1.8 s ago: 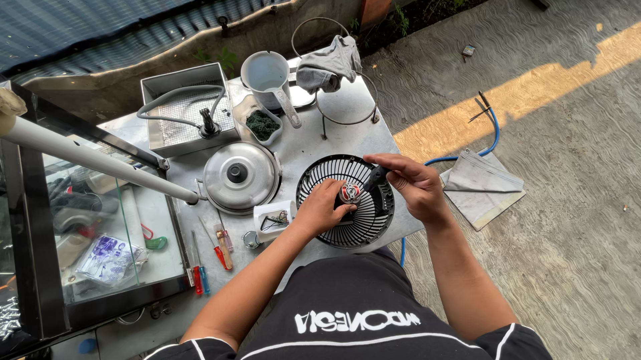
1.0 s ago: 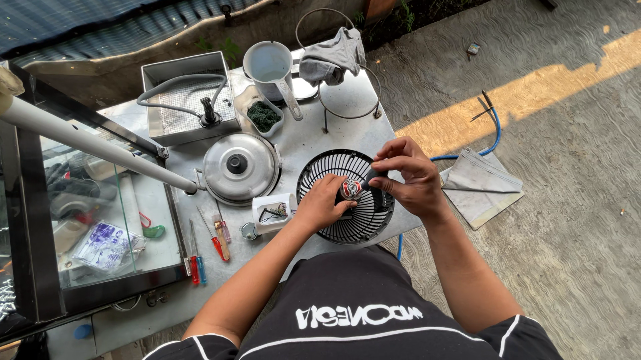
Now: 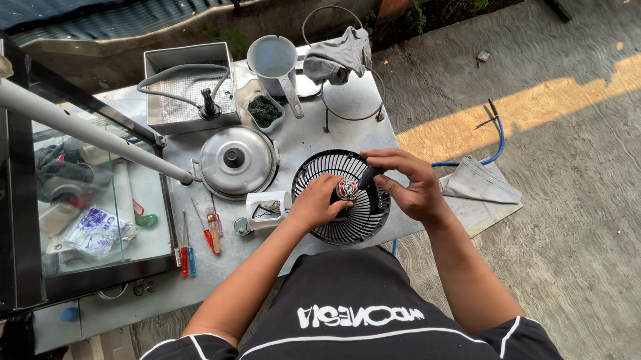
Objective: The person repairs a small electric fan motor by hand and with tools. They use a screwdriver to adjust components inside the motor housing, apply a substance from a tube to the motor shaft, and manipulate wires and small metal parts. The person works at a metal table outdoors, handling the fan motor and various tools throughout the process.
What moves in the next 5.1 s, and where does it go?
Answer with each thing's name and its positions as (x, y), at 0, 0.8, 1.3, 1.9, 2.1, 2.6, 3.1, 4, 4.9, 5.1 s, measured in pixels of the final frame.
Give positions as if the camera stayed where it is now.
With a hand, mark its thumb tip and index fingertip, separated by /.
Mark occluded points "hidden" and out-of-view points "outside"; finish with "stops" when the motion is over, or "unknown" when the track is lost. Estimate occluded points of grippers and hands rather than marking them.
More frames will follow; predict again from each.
black-handled screwdriver: (366, 178) (369, 181) (371, 180) (375, 178) (386, 177) (376, 170) (377, 178) (371, 183) (372, 186) (368, 181)
right hand: (376, 182)/(371, 165) (374, 187)/(373, 172) (381, 176)/(376, 163) (381, 167)/(380, 149) (379, 180)/(386, 153) (381, 171)/(384, 145) (372, 178)/(370, 161) (356, 181)/(364, 157) (377, 193)/(363, 177) (369, 172)/(387, 173)

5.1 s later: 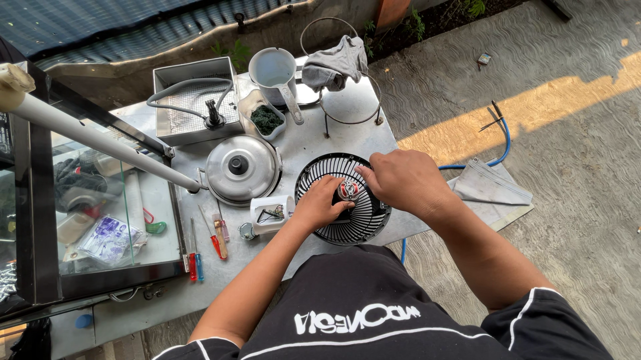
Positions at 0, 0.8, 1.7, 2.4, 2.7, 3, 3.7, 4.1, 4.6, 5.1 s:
right hand: (365, 173)/(383, 174) (357, 189)/(362, 163) (374, 192)/(355, 176) (363, 172)/(381, 169) (363, 193)/(357, 170) (372, 178)/(367, 166) (360, 198)/(358, 172) (371, 195)/(356, 177) (366, 200)/(356, 176) (364, 191)/(358, 169)

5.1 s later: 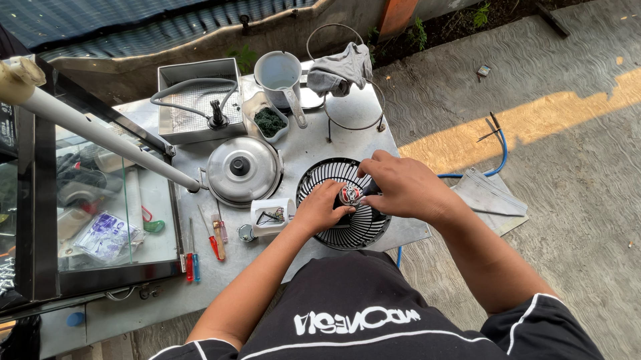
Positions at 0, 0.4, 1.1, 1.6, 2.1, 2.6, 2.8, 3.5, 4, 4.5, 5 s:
black-handled screwdriver: (370, 187) (370, 188) (368, 189) (368, 181) (368, 176) (290, 146) stops
right hand: (368, 196)/(363, 174) (368, 199)/(361, 168) (379, 176)/(391, 174) (363, 178)/(378, 168) (367, 178)/(373, 166) (343, 193)/(343, 179) (345, 193)/(341, 184) (352, 204)/(364, 203) (355, 204)/(362, 205) (357, 203)/(362, 205) (368, 185)/(369, 187)

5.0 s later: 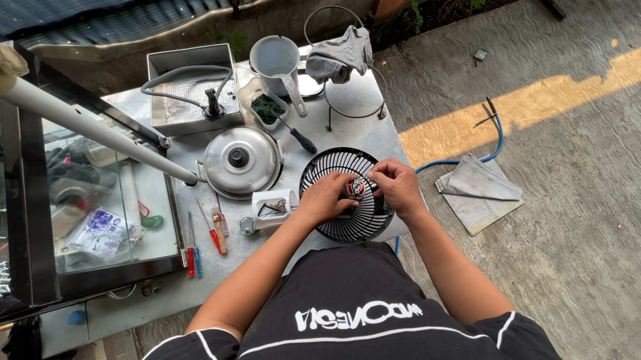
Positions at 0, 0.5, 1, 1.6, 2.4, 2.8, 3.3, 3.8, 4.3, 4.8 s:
long thin motor screws: (367, 178) (367, 178) (337, 192) (270, 233) (50, 261) outside outside outside hidden hidden
left hand: (357, 206)/(356, 176) (350, 202)/(345, 168) (332, 202)/(332, 196) (265, 245)/(260, 247) (8, 289)/(1, 288) outside outside outside (1, 287)/outside (244, 212)/(240, 197)
right hand: (370, 173)/(371, 175) (373, 174)/(372, 175) (346, 193)/(344, 191) (280, 223)/(276, 221) (92, 243)/(82, 240) outside outside outside (110, 196)/(99, 187) (302, 170)/(299, 160)

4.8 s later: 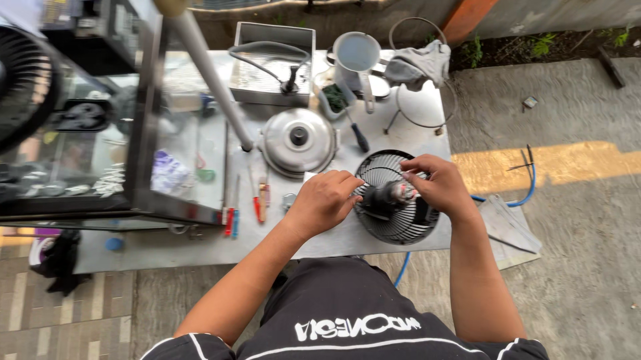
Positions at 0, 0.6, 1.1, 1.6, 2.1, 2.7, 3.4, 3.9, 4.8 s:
metal motor bearing bracket: (405, 191) (393, 190) (394, 188) (394, 186) (406, 173) (416, 168) (417, 171) (425, 173) (430, 171)
motor rotor with shaft: hidden hidden hidden hidden (407, 175) (416, 169) (417, 170) (430, 165) (421, 161)
left hand: (358, 200)/(359, 185) (392, 210)/(390, 174) (389, 201)/(389, 177) (393, 204)/(388, 177) (398, 205)/(391, 175) (419, 180)/(413, 165) (408, 176)/(416, 161) (409, 175)/(420, 160) (410, 173)/(407, 157)
right hand: (405, 175)/(403, 165) (399, 204)/(398, 179) (395, 195)/(396, 181) (403, 190)/(401, 174) (417, 169)/(409, 165) (423, 169)/(408, 159) (431, 171)/(409, 164) (435, 170)/(421, 164) (439, 169)/(428, 161)

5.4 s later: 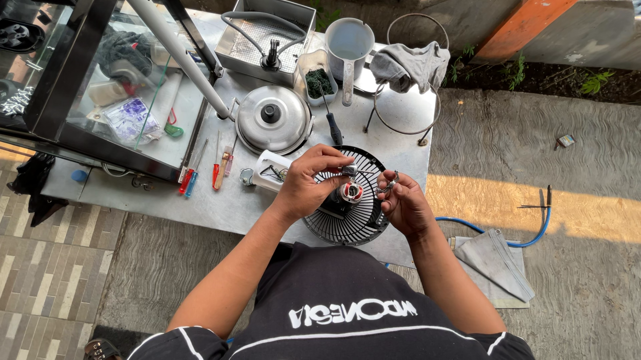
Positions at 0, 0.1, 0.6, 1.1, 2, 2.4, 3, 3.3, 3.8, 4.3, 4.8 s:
metal motor bearing bracket: (389, 185) (386, 184) (374, 179) (328, 178) (257, 194) (255, 196) (217, 193) (207, 192) (204, 191) (198, 192) (215, 186)
motor rotor with shaft: (349, 171) (345, 171) (323, 168) (247, 179) (218, 198) (232, 200) stops
small wooden-handled brush: (221, 171) (221, 171) (221, 171) (221, 171) (221, 171) (221, 171) (221, 171) (232, 167) (233, 170) (234, 165) (248, 158)
left hand: (346, 180)/(353, 162) (344, 180)/(350, 165) (324, 181)/(327, 161) (265, 184)/(257, 172) (238, 204)/(234, 194) (236, 198)/(234, 196) (211, 194)/(218, 188) (204, 193)/(211, 185) (197, 190)/(206, 184) (190, 191)/(200, 185) (206, 187)/(213, 182)
right hand: (396, 184)/(385, 173) (396, 184)/(382, 174) (382, 183)/(369, 166) (335, 179)/(324, 164) (259, 193)/(257, 185) (259, 198)/(258, 187) (228, 187)/(229, 188) (228, 186)/(246, 173) (236, 190)/(243, 176) (247, 184)/(255, 171) (266, 169)/(275, 173)

